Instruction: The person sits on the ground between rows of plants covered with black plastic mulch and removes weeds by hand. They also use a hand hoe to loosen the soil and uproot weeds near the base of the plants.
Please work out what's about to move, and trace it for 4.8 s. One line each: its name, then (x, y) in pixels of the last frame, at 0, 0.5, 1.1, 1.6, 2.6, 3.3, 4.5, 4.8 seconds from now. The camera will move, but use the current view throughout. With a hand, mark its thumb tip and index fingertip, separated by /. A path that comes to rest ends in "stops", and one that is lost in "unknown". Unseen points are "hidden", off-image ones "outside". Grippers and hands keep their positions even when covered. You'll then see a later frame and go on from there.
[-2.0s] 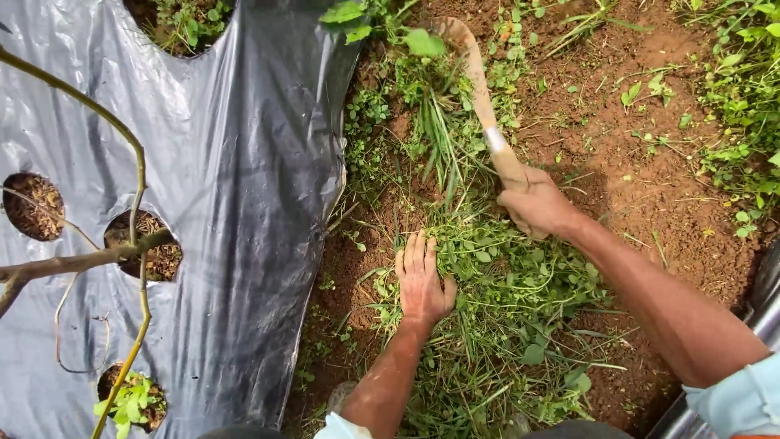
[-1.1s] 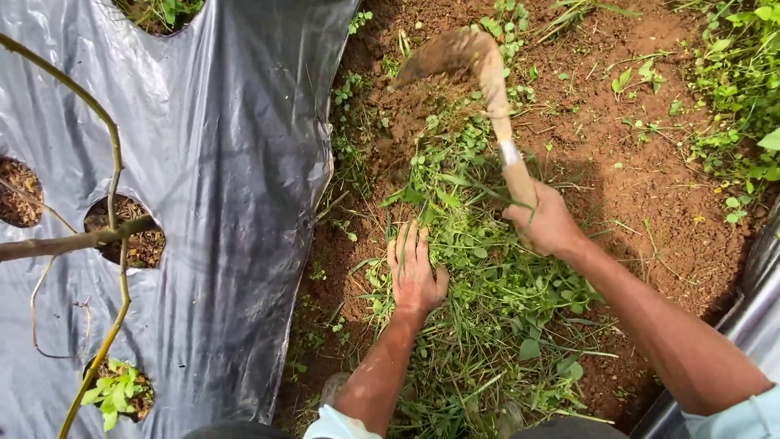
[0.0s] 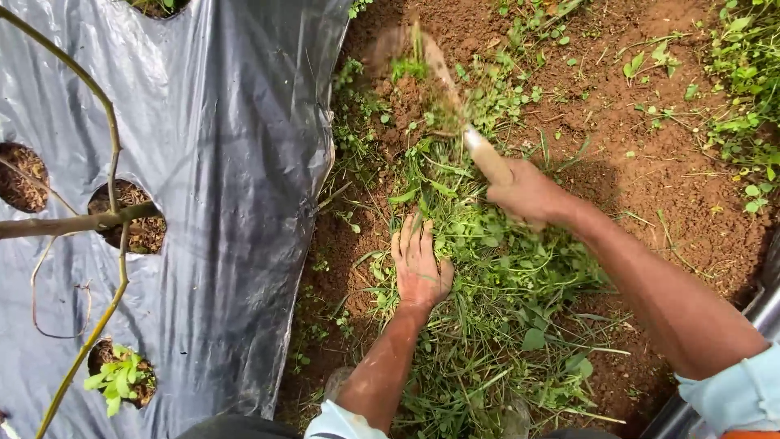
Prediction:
curved sickle with wooden handle: (473, 138) (483, 172) (489, 170) (572, 126) (563, 95) (607, 98) (661, 249) (626, 265)
bunch of uprooted green weeds: hidden hidden hidden hidden hidden hidden (511, 258) (523, 234)
left hand: (442, 260)/(429, 222) (442, 258)/(429, 222) (444, 258)/(433, 228) (444, 258)/(431, 228) (443, 259)/(432, 244) (446, 294)/(438, 272) (488, 308)/(489, 288) (517, 249)/(486, 170)
right hand: (493, 195)/(489, 197) (511, 223)/(506, 213) (505, 233)/(502, 223) (564, 196)/(561, 190) (527, 165)/(529, 155) (556, 166)/(555, 163) (614, 306)/(619, 298) (548, 352)/(593, 325)

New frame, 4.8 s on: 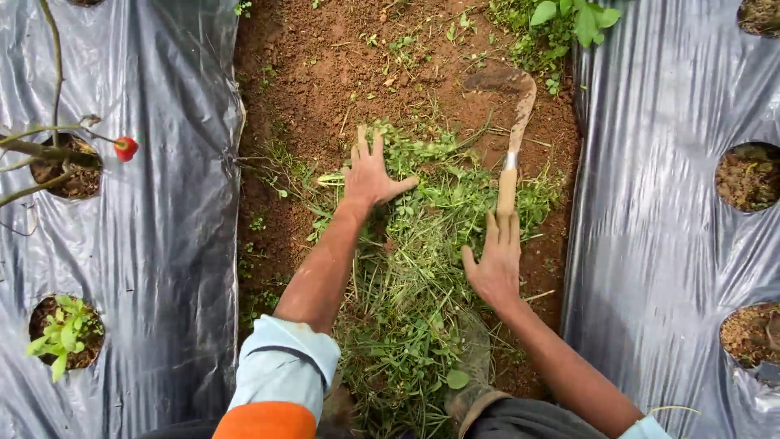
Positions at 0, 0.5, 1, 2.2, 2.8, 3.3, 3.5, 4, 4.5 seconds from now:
bunch of uprooted green weeds: (427, 177) (436, 210) (456, 87) (357, 9) (272, 23) (297, 25) (235, 4) outside (147, 22)
left hand: (421, 181)/(379, 130) (418, 238)/(396, 210) (426, 178)/(403, 107) (398, 157)/(333, 102) (331, 157)/(289, 114) (336, 153)/(304, 104) (296, 136)/(289, 99) (290, 122)/(259, 71) (213, 144)/(250, 108)
right hand: (468, 247)/(491, 212) (457, 271)/(463, 245) (579, 264)/(579, 201) (595, 281)/(638, 169) (520, 229)/(518, 216) (457, 222)/(457, 203) (515, 212)/(530, 203) (611, 192)/(609, 196) (605, 219)/(613, 209)

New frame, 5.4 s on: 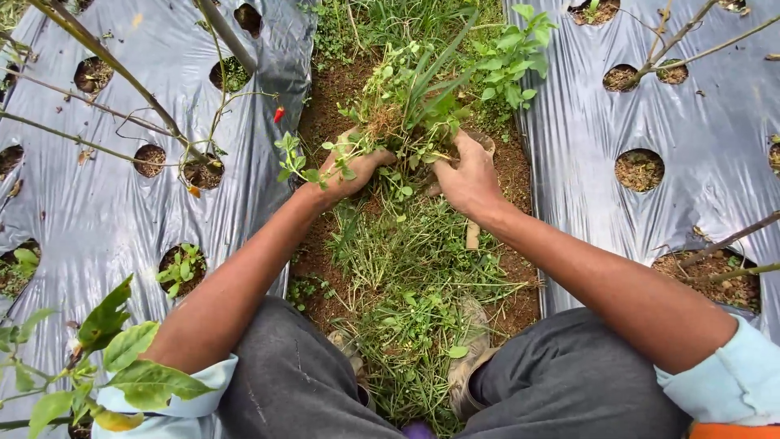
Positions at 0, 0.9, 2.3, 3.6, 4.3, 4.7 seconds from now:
bunch of uprooted green weeds: (392, 122) (369, 131) (398, 147) (388, 152) (373, 141) (347, 139)
left hand: (395, 148)/(378, 149) (353, 154)/(347, 149) (375, 182)/(376, 173) (343, 161)/(341, 136) (321, 153)/(312, 128) (315, 157)/(307, 128)
right hand: (439, 169)/(444, 137) (419, 175)/(429, 140) (420, 186)/(443, 153) (462, 173)/(464, 163) (500, 171)/(507, 156) (515, 177)/(529, 158)

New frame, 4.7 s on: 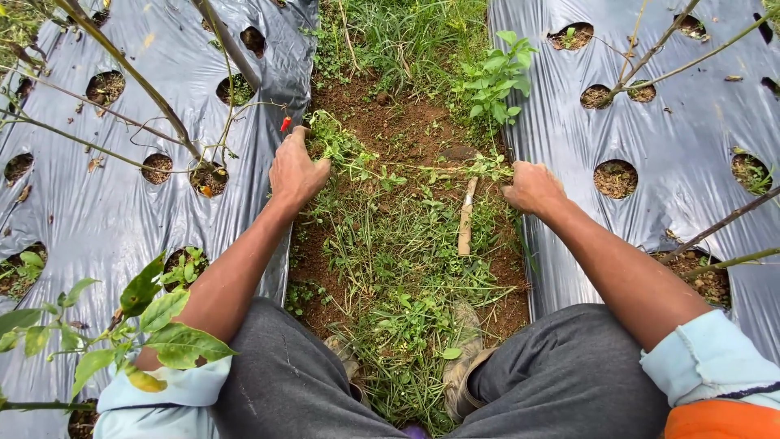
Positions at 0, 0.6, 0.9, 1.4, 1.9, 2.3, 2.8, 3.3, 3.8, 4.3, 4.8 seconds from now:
bunch of uprooted green weeds: (347, 151) (414, 170) (402, 167) (399, 165) (382, 159) (386, 162) (390, 160) (404, 167) (399, 159) stops
left hand: (318, 167)/(311, 140) (414, 207)/(395, 154) (404, 198)/(383, 170) (404, 181)/(374, 163) (382, 170)/(352, 149) (391, 179)/(360, 158) (387, 178)/(363, 161) (411, 182)/(394, 164) (374, 177)/(375, 162) (406, 197)/(399, 171) (394, 194)/(384, 154)
right hand: (504, 187)/(517, 170) (422, 190)/(429, 156) (409, 195)/(417, 166) (418, 193)/(421, 164) (444, 186)/(446, 167) (455, 193)/(442, 166) (449, 192)/(438, 155) (432, 197)/(426, 184) (450, 176)/(430, 174) (413, 172)/(426, 181) (436, 183)/(444, 161)

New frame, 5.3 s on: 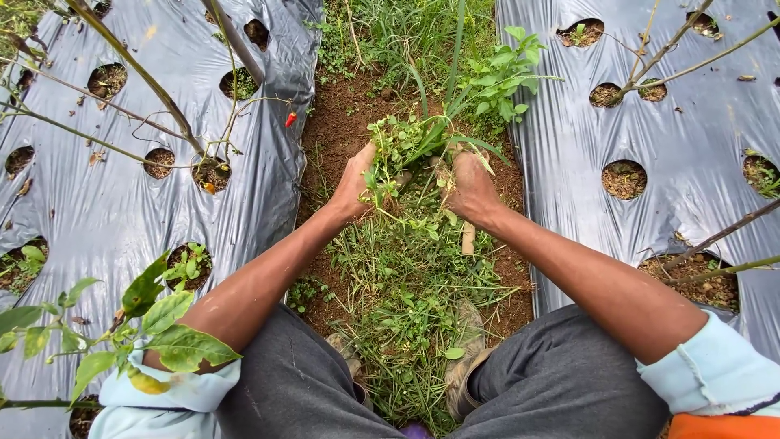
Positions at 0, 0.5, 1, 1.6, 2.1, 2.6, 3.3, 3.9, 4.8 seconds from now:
bunch of uprooted green weeds: (407, 155) (406, 156) (400, 153) (400, 153) (397, 153) (400, 155) (364, 135) (389, 147) (386, 144)
left hand: (401, 176)/(388, 156) (413, 184)/(400, 147) (402, 175)/(391, 144) (406, 177)/(391, 139) (402, 178)/(393, 138) (390, 170)/(387, 160) (363, 148)/(343, 145) (401, 161)/(376, 130) (383, 162)/(382, 178)
right hand: (437, 187)/(450, 167) (431, 170)/(444, 184) (442, 197)/(442, 187) (460, 201)/(439, 193) (435, 212)/(427, 171) (432, 198)/(421, 179) (421, 179)/(421, 168) (437, 194)/(423, 154) (435, 163)/(453, 135)

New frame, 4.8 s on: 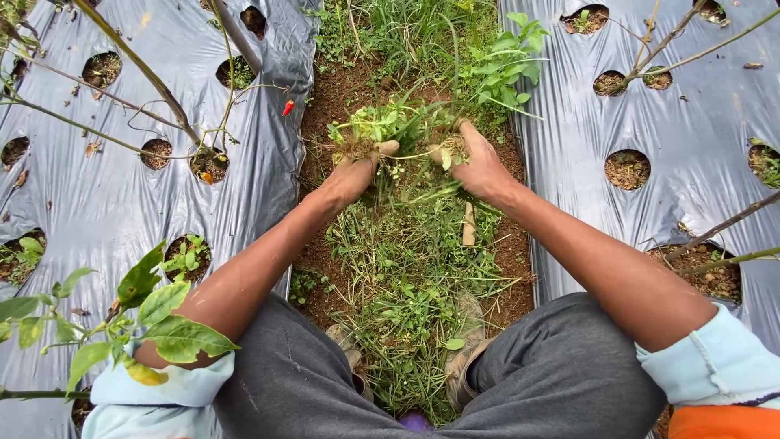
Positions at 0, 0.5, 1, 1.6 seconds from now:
bunch of uprooted green weeds: (385, 134) (413, 154) (372, 156) (415, 206)
left hand: (382, 152)/(381, 169) (402, 164)/(405, 155) (361, 177)/(356, 149) (388, 197)/(402, 181)
right hand: (435, 153)/(453, 125) (444, 162)/(443, 151) (464, 215)/(459, 159) (508, 211)/(515, 203)

